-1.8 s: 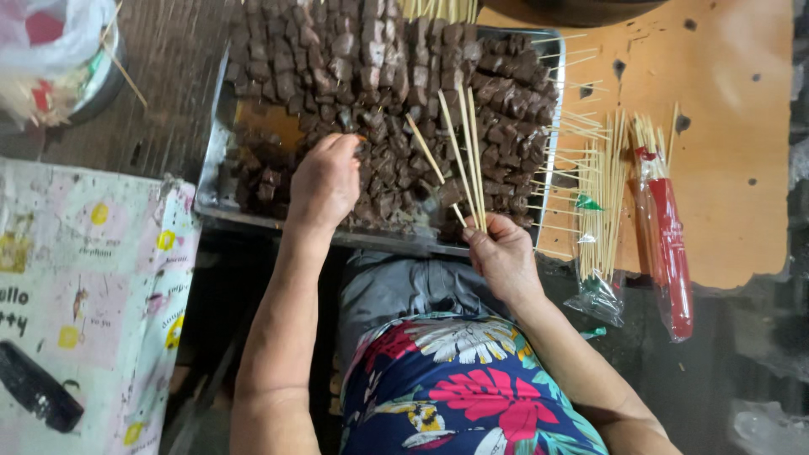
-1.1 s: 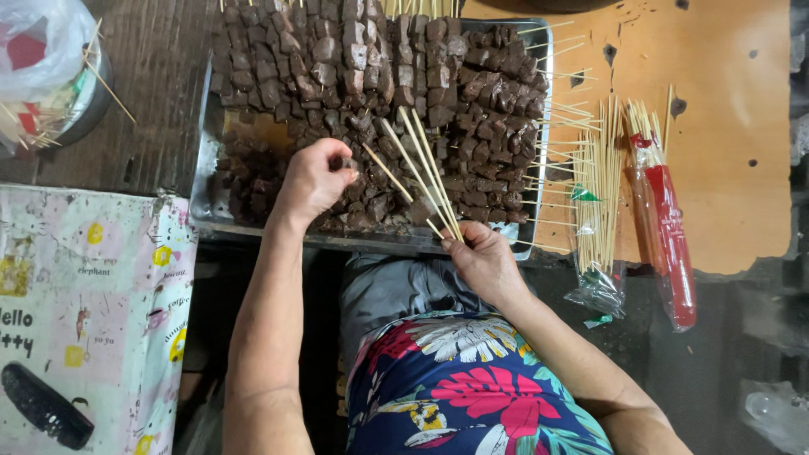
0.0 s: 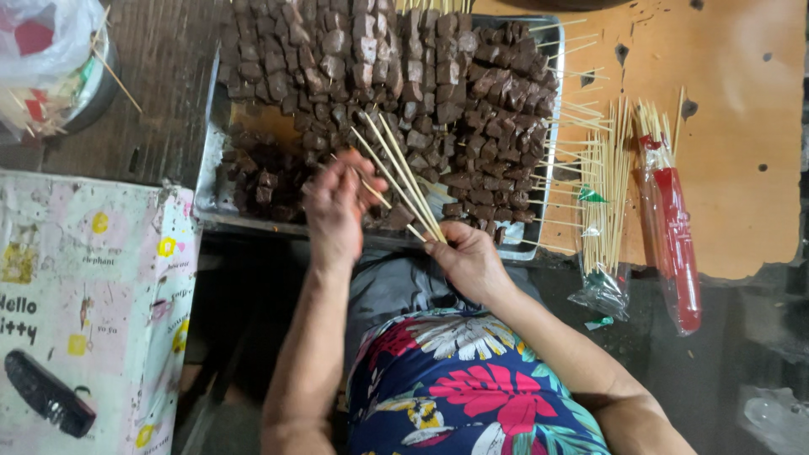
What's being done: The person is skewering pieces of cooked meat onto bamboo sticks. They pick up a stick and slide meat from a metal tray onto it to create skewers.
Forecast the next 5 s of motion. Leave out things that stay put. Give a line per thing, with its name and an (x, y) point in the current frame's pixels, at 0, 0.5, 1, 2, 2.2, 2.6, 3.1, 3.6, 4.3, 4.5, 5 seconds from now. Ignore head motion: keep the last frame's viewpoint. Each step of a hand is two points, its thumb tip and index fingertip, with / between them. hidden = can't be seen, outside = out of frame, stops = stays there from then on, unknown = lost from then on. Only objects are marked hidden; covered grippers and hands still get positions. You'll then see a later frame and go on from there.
bunch of bamboo sticks: (402, 177) (455, 149) (437, 171) (408, 191) (403, 193) (383, 180) (484, 144) (442, 171) (417, 186) (413, 184) (449, 157)
meat skewer: (387, 206) (428, 173) (416, 193) (389, 214) (388, 216) (371, 206) (451, 165) (418, 195) (395, 211) (390, 209) (420, 180)
cube of cooked meat: (355, 174) (429, 178) (418, 198) (396, 220) (394, 224) (378, 211) (454, 175) (422, 204) (406, 221) (399, 218) (428, 193)
cube of cooked meat: hidden hidden hidden (329, 170) (332, 174) (363, 200) (444, 158) (413, 188) (393, 208) (385, 205) (418, 178)
cube of cooked meat: hidden hidden hidden hidden hidden hidden hidden (359, 197) (339, 165) (348, 169) (406, 162)
left hand: (355, 173)/(367, 163) (343, 199)/(339, 184) (364, 220)/(357, 214) (314, 164)/(334, 158) (323, 169)/(335, 164) (350, 184)/(362, 184) (385, 217)/(379, 204) (367, 195)/(364, 180) (329, 159)/(335, 147) (343, 170)/(346, 158) (279, 181)/(265, 160)
right hand: (429, 245)/(423, 242) (460, 226)/(457, 224) (455, 241)/(450, 238) (442, 255)/(435, 248) (439, 257)/(434, 250) (419, 245)/(413, 240) (481, 222)/(477, 220) (460, 243)/(455, 239) (449, 254)/(443, 247) (441, 254)/(434, 248) (464, 235)/(459, 232)

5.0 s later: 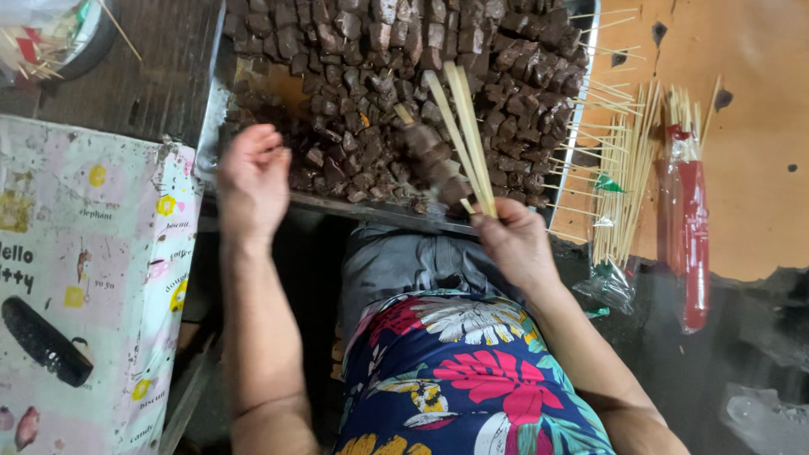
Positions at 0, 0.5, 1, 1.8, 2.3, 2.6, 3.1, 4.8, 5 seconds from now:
bunch of bamboo sticks: (466, 136) (455, 148) (435, 158) (427, 167) (429, 163) (425, 164) (436, 146) hidden outside
meat skewer: (434, 159) (425, 171) (406, 180) (394, 192) (391, 187) (389, 186) (396, 169) hidden hidden
cube of cooked meat: (441, 173) (436, 183) (417, 192) (410, 201) (409, 201) (407, 200) (413, 186) hidden hidden
cube of cooked meat: (432, 157) (423, 169) (404, 179) (395, 192) (394, 190) (392, 187) (400, 172) hidden hidden
cube of cooked meat: (421, 139) (409, 152) (389, 164) (379, 178) (378, 175) (376, 174) (382, 156) hidden hidden
cube of cooked meat: hidden hidden (330, 168) (334, 142) (340, 132) (342, 139) (362, 137) hidden hidden
left hand: (288, 149)/(274, 126) (327, 178)/(320, 145) (338, 178)/(327, 152) (322, 146)/(316, 118) (325, 128)/(326, 126) (327, 132)/(326, 131) (310, 144)/(312, 137) (373, 144)/(358, 134) (349, 155)/(336, 143)
right hand: (475, 219)/(470, 216) (469, 224)/(464, 223) (457, 228)/(451, 227) (453, 238)/(448, 234) (451, 237)/(446, 235) (449, 236)/(444, 233) (458, 225)/(452, 222) unknown

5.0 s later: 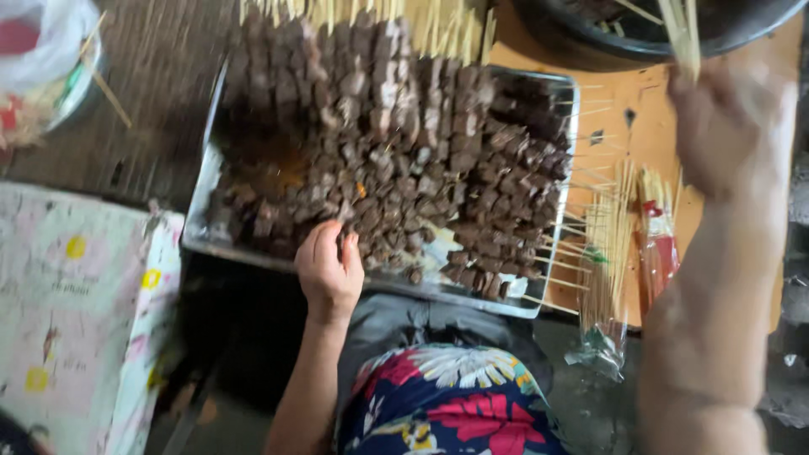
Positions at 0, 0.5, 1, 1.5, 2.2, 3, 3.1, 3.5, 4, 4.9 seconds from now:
bunch of bamboo sticks: (681, 32) (472, 196) (413, 224) (392, 239) (394, 233) (396, 216) (400, 218) (409, 218) (402, 221) (377, 228)
meat skewer: hidden (457, 211) (394, 242) (363, 253) (371, 258) (370, 235) (373, 237) (383, 236) (378, 241) (364, 254)
cube of cooked meat: hidden (248, 232) (263, 215) (291, 208) (318, 221) (382, 256) (388, 254) (400, 253) (395, 256) (376, 263)
cube of cooked meat: hidden hidden hidden hidden hidden hidden hidden hidden (220, 208) (313, 218)
left hand: (350, 233)/(337, 224) (254, 238)/(236, 216) (269, 215)/(264, 200) (279, 210)/(273, 187) (294, 215)/(307, 196) (373, 251)/(379, 233) (347, 252)/(344, 234) (238, 217)/(249, 197) (213, 202)/(218, 196) (301, 221)/(311, 212)
right hand: (682, 83)/(683, 87) (504, 269)/(496, 261) (447, 296)/(440, 292) (429, 308)/(422, 298) (421, 304)/(415, 299) (415, 289)/(410, 289) (418, 289)/(414, 288) (429, 289)/(423, 287) (426, 292)/(419, 289) (411, 300)/(406, 296)

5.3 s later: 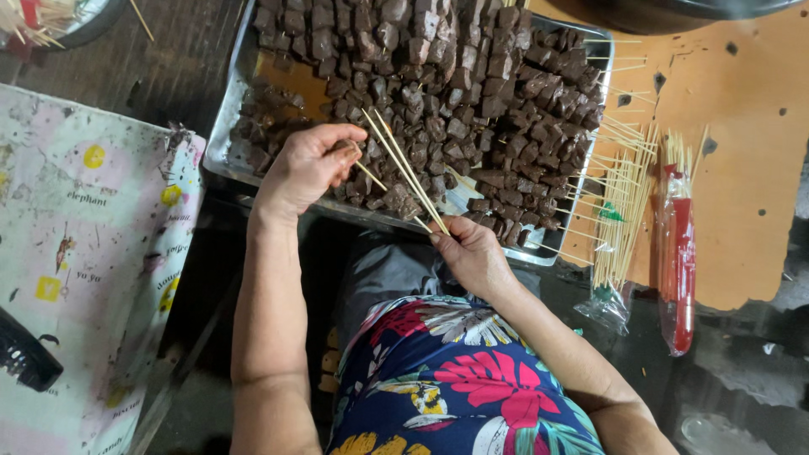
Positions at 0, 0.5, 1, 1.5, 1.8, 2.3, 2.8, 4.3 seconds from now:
bunch of bamboo sticks: (404, 169) (415, 170) (412, 163) (443, 155) (431, 161) (407, 172) (408, 175) (433, 158)
meat skewer: (389, 193) (392, 187) (395, 185) (413, 170) (405, 179) (382, 191) (386, 192) (404, 177)
cube of cooked meat: (402, 202) (409, 200) (406, 193) (426, 190) (419, 196) (400, 203) (405, 207) (421, 194)
cube of cooked meat: (346, 150) (339, 133) (365, 144) (411, 165) (401, 173) (376, 186) (382, 189) (401, 173)
cube of cooked meat: hidden hidden hidden hidden (265, 156) (311, 141) (330, 142) (386, 156)
left hand: (357, 147)/(362, 130) (328, 117)/(332, 116) (368, 135)/(365, 131) (275, 167)/(265, 148) (266, 165)/(264, 146) (298, 141)/(306, 124) (319, 130)/(325, 120) (274, 107)/(273, 101)
right hand: (435, 239)/(431, 232) (440, 239)/(436, 233) (433, 233)/(428, 228) (451, 228)/(446, 226) (447, 233)/(441, 230) (433, 241)/(428, 234) (438, 243)/(433, 235) (449, 231)/(443, 227)

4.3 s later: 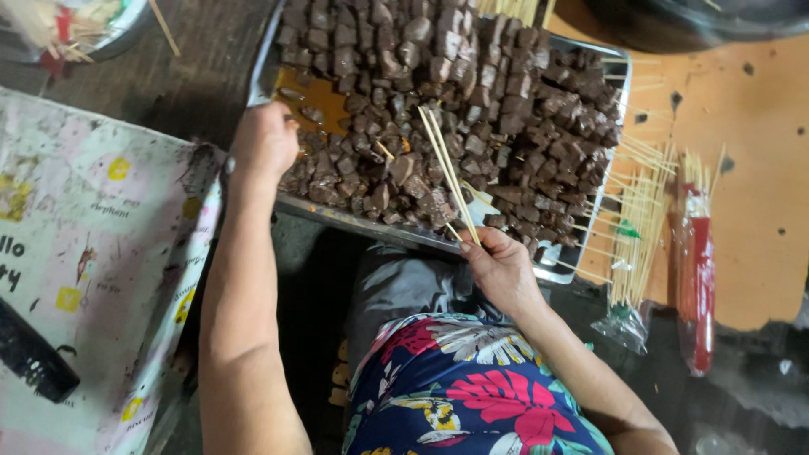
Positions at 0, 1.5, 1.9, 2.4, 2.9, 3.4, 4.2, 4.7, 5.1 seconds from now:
bunch of bamboo sticks: (449, 173) (430, 191) (432, 194) (429, 189) (453, 173) (526, 148) outside outside (591, 100)
meat skewer: (420, 191) (404, 206) (403, 211) (400, 207) (417, 186) (479, 158) outside hidden hidden
cube of cooked meat: (436, 209) (425, 224) (425, 227) (420, 225) (437, 210) (500, 187) hidden hidden hidden
cube of cooked meat: (417, 187) (403, 203) (402, 209) (399, 205) (417, 186) (481, 160) hidden hidden hidden
cube of cooked meat: (402, 169) (384, 186) (383, 191) (381, 187) (403, 169) (467, 139) hidden hidden hidden
cube of cooked meat: hidden (369, 164) (372, 172) (367, 165) (385, 150) (450, 120) hidden hidden hidden
left hand: (293, 119)/(292, 113) (358, 154)/(357, 146) (362, 166)/(358, 155) (365, 166)/(346, 142) (354, 167)/(328, 141) (351, 178)/(334, 159) (370, 157)/(338, 148) (334, 162)/(316, 139) (243, 141)/(240, 119)
right hand: (464, 246)/(458, 242) (453, 259)/(447, 250) (453, 263)/(447, 256) (450, 261)/(443, 255) (468, 249)/(460, 243) (534, 227)/(525, 222) outside (764, 46)/(762, 58) (609, 184)/(608, 173)

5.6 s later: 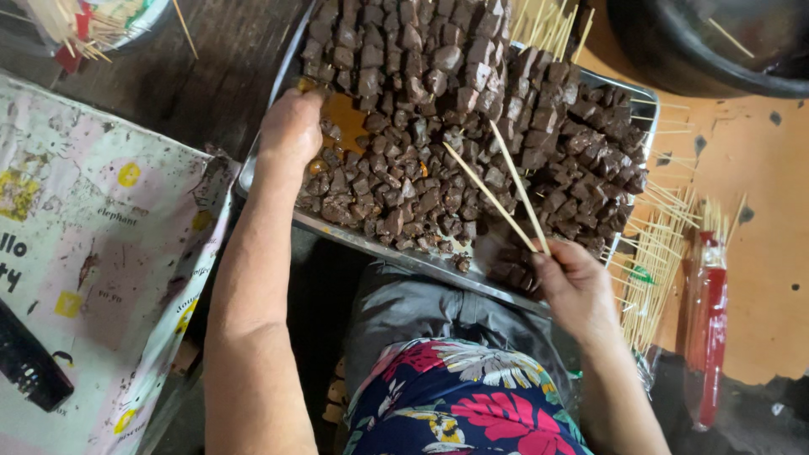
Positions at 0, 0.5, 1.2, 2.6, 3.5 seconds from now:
bunch of bamboo sticks: (508, 192) (443, 200) (446, 211) (492, 207) (477, 208)
small piece of cooked meat: hidden (371, 146) (378, 154) (477, 220) (463, 223)
left hand: (306, 118)/(315, 108) (361, 145)/(365, 126) (362, 134)/(374, 135) (407, 203)/(407, 171) (350, 144)/(343, 146)
right hand: (537, 257)/(532, 246) (474, 266)/(467, 261) (475, 278)/(469, 272) (505, 271)/(498, 271) (496, 271)/(489, 271)

